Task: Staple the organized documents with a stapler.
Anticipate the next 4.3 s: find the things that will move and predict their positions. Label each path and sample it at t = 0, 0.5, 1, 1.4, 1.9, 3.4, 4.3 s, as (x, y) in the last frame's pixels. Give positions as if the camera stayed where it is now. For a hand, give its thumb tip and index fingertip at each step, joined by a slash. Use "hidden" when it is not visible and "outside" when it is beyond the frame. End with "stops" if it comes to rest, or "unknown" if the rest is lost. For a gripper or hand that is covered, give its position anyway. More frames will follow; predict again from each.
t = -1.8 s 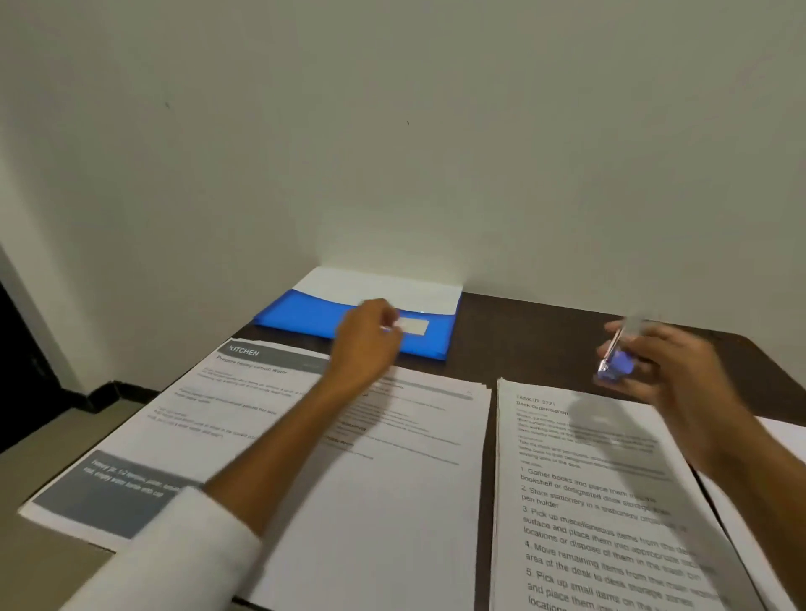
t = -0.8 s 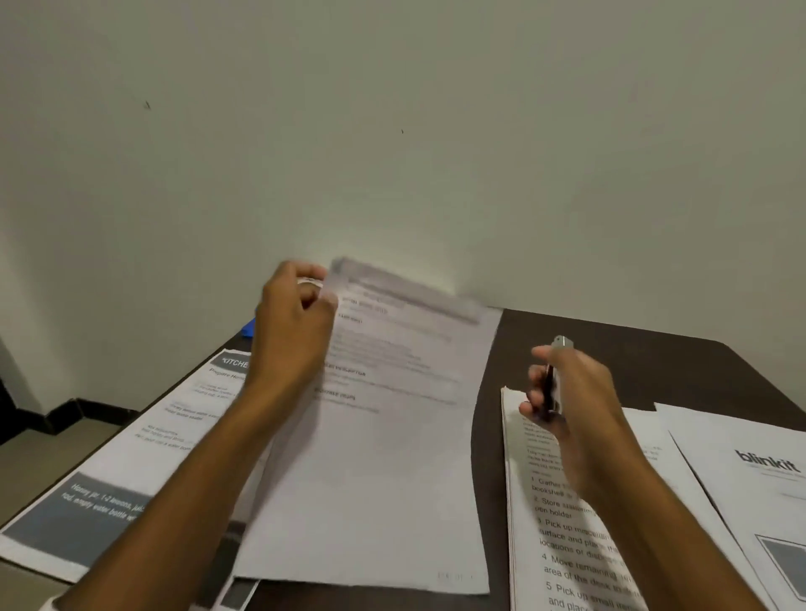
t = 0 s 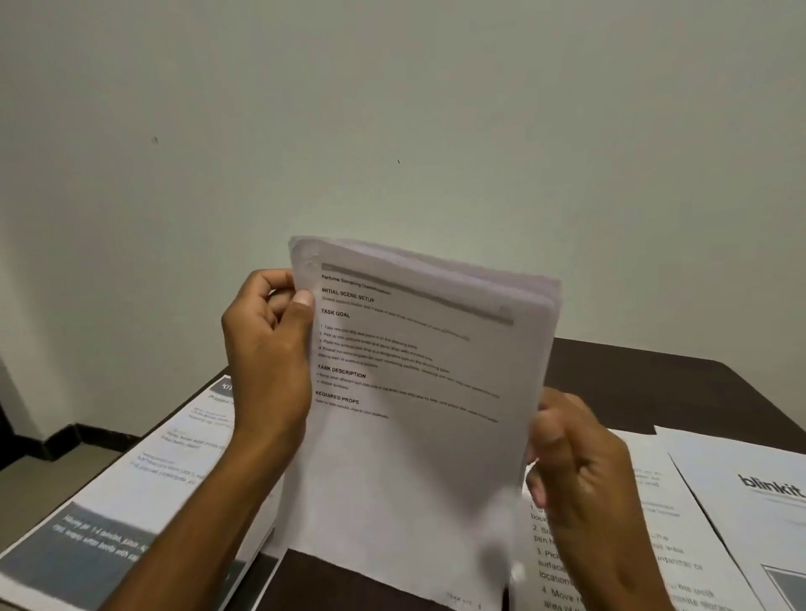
small metal stapler with blue tip: hidden hidden hidden hidden (522, 396) (415, 382) (416, 380)
white document with thin gray header: (416, 422) (428, 387) (432, 446) (432, 483) (419, 507) (419, 489) (416, 480)
left hand: (297, 289)/(309, 288) (314, 313)/(337, 329) (370, 315)/(375, 319) (381, 373)/(398, 359) (374, 400)/(388, 388) (385, 404)/(395, 377) (399, 404)/(402, 387)
right hand: (552, 409)/(498, 387) (482, 410)/(488, 375) (488, 404)/(491, 408) (483, 458)/(481, 467) (517, 365)/(484, 349) (425, 371)/(424, 357) (427, 368)/(424, 358)

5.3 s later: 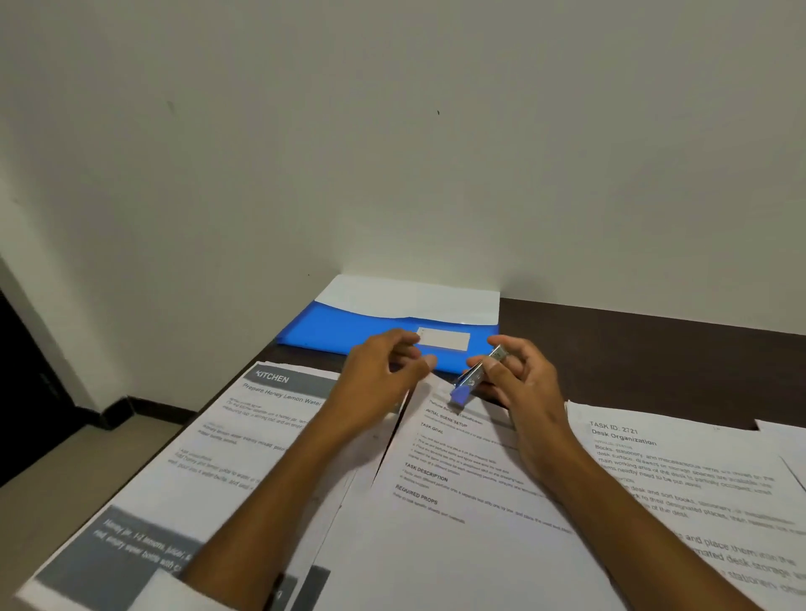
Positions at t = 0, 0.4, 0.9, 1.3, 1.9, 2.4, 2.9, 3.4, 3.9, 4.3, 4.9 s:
small metal stapler with blue tip: (479, 375) (487, 365) (410, 438) (389, 439) (402, 450) (391, 485) (376, 530) (383, 568) (388, 569) stops
KITCHEN document with dark bands: (208, 479) (208, 479) (246, 508) (245, 517) (238, 458) (171, 358) (235, 472) (267, 482) (256, 485) (264, 487) (263, 492)
left hand: (432, 353)/(420, 333) (206, 411)/(184, 389) (213, 432)/(177, 447) (232, 431)/(206, 435) (185, 369)/(192, 372) (103, 317)/(135, 303) (217, 349)/(223, 354) (265, 363)/(285, 323) (264, 361)/(284, 329) (264, 363)/(283, 351) (262, 374)/(282, 365)
right hand: (489, 361)/(490, 341) (506, 352)/(500, 335) (386, 415)/(390, 403) (375, 431)/(382, 412) (389, 422)/(381, 398) (299, 370)/(298, 377) (348, 443)/(330, 471) (346, 470)/(336, 489) (352, 479)/(337, 497) (349, 475)/(336, 482) (354, 474)/(342, 481)

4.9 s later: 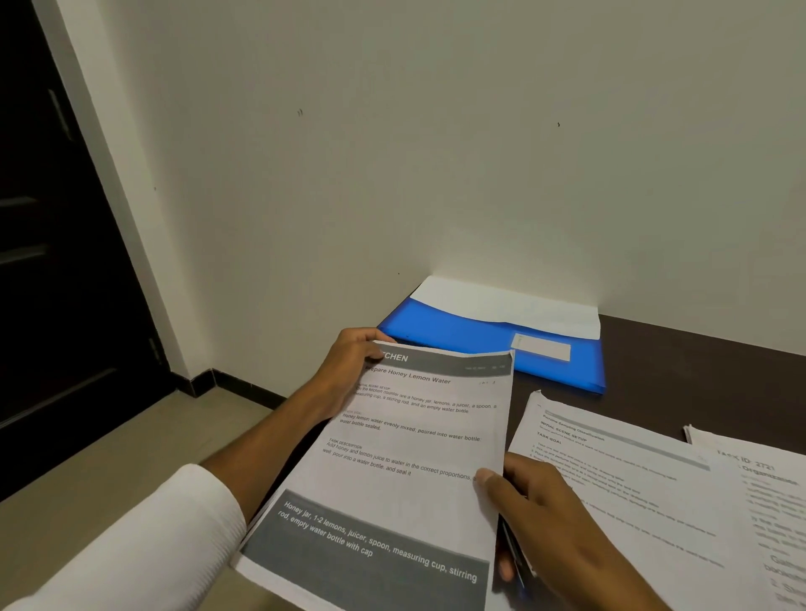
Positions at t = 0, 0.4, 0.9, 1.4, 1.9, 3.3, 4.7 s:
small metal stapler with blue tip: (516, 556) (517, 559) (568, 477) (455, 328) (423, 339) (424, 349) (419, 342)
KITCHEN document with dark bands: (397, 460) (397, 463) (400, 468) (404, 472) (405, 468) (403, 468) (415, 463)
left hand: (376, 357)/(394, 352) (378, 357)/(399, 350) (382, 358)/(397, 355) (386, 360)/(393, 356) (383, 363)/(392, 337) (389, 351)/(403, 345) (404, 365)/(403, 363)
right hand: (480, 458)/(467, 463) (479, 460)/(463, 466) (556, 423)/(536, 414) (461, 303)/(460, 289) (434, 319)/(437, 305) (435, 328)/(435, 324) (422, 325)/(428, 323)

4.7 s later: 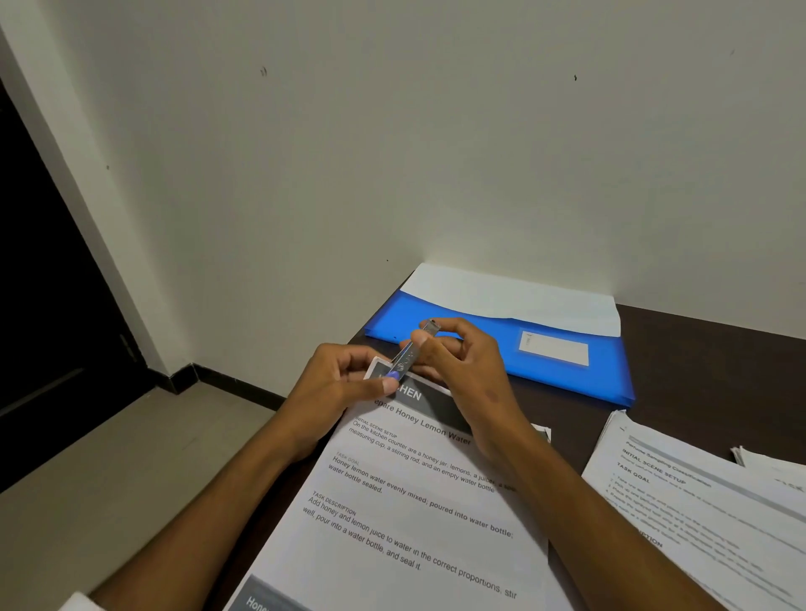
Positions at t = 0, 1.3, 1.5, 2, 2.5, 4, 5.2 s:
small metal stapler with blue tip: (411, 353) (427, 347) (476, 282) outside outside outside outside
KITCHEN document with dark bands: (409, 504) (395, 506) (403, 507) (443, 600) (414, 596) (382, 545) outside
left hand: (393, 382)/(392, 377) (389, 393)/(394, 360) (385, 394)/(389, 359) (377, 399)/(400, 366) (333, 372)/(361, 357) (307, 367)/(333, 338) (521, 427)/(502, 416)
right hand: (415, 333)/(421, 328) (414, 347)/(422, 340) (460, 285)/(462, 281) outside outside (803, 452)/outside outside

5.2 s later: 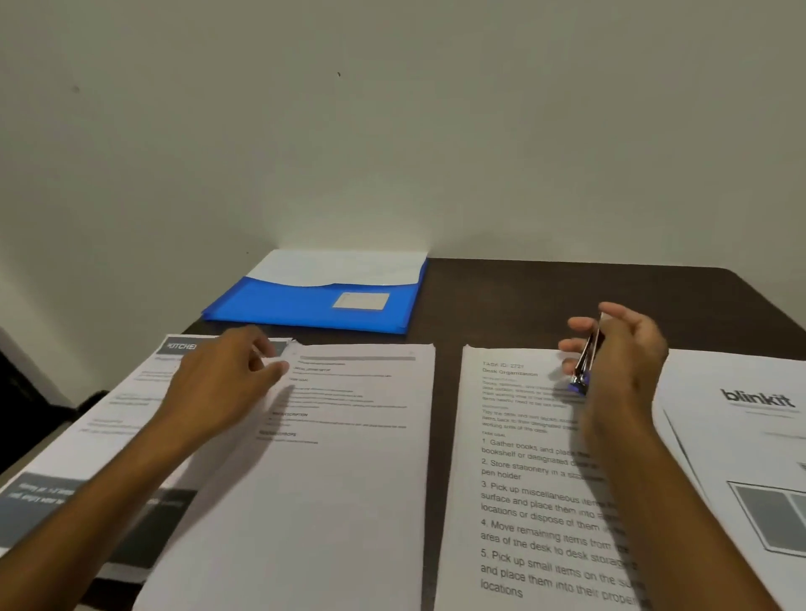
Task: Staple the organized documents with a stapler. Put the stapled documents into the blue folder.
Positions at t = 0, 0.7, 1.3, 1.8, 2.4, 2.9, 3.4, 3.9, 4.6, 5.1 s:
small metal stapler with blue tip: (587, 360) (606, 348) (650, 359) (676, 348) (653, 324) (575, 327) (509, 294) (491, 292) stops
left hand: (289, 360)/(273, 354) (570, 330)/(578, 324) (640, 357)/(633, 337) unknown
right hand: (610, 322)/(603, 305) (645, 323)/(638, 308) (714, 324)/(708, 317) (719, 326)/(722, 305) (695, 315)/(700, 312) (613, 311)/(605, 321) (538, 310)/(531, 300) (498, 313)/(505, 292) (320, 493)/(335, 478) (466, 504)/(464, 506)

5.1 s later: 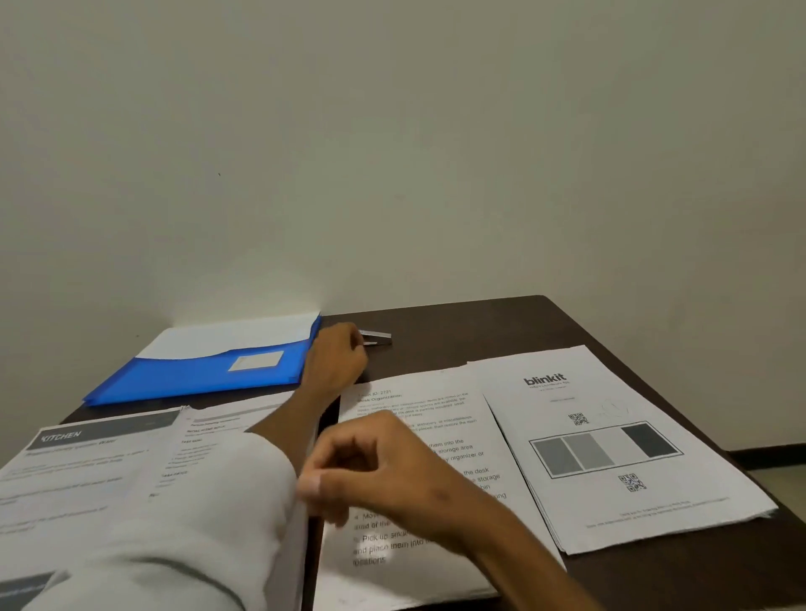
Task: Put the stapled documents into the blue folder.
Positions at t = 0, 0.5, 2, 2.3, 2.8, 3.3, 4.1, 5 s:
document with large numbered list: (428, 466) (428, 466) (428, 466) (428, 466) (428, 466) (428, 466) (428, 466) (420, 490)
blinkit document with QR codes: (598, 438) (598, 438) (606, 434) (574, 372) (465, 340) (427, 462) (439, 482) (435, 463)
left hand: (354, 346)/(360, 346) (392, 340)/(389, 340) (494, 350)/(493, 343) (468, 285)/(472, 273) (366, 284)/(366, 273) (331, 382)/(338, 370) (341, 380)/(333, 385) (359, 341)/(359, 362)
right hand: (308, 475)/(313, 482) (346, 414)/(352, 403) (644, 349)/(631, 350) (624, 291)/(621, 281) (502, 291)/(494, 280) (467, 409)/(462, 401) (487, 425)/(492, 414) (489, 392)/(497, 396)

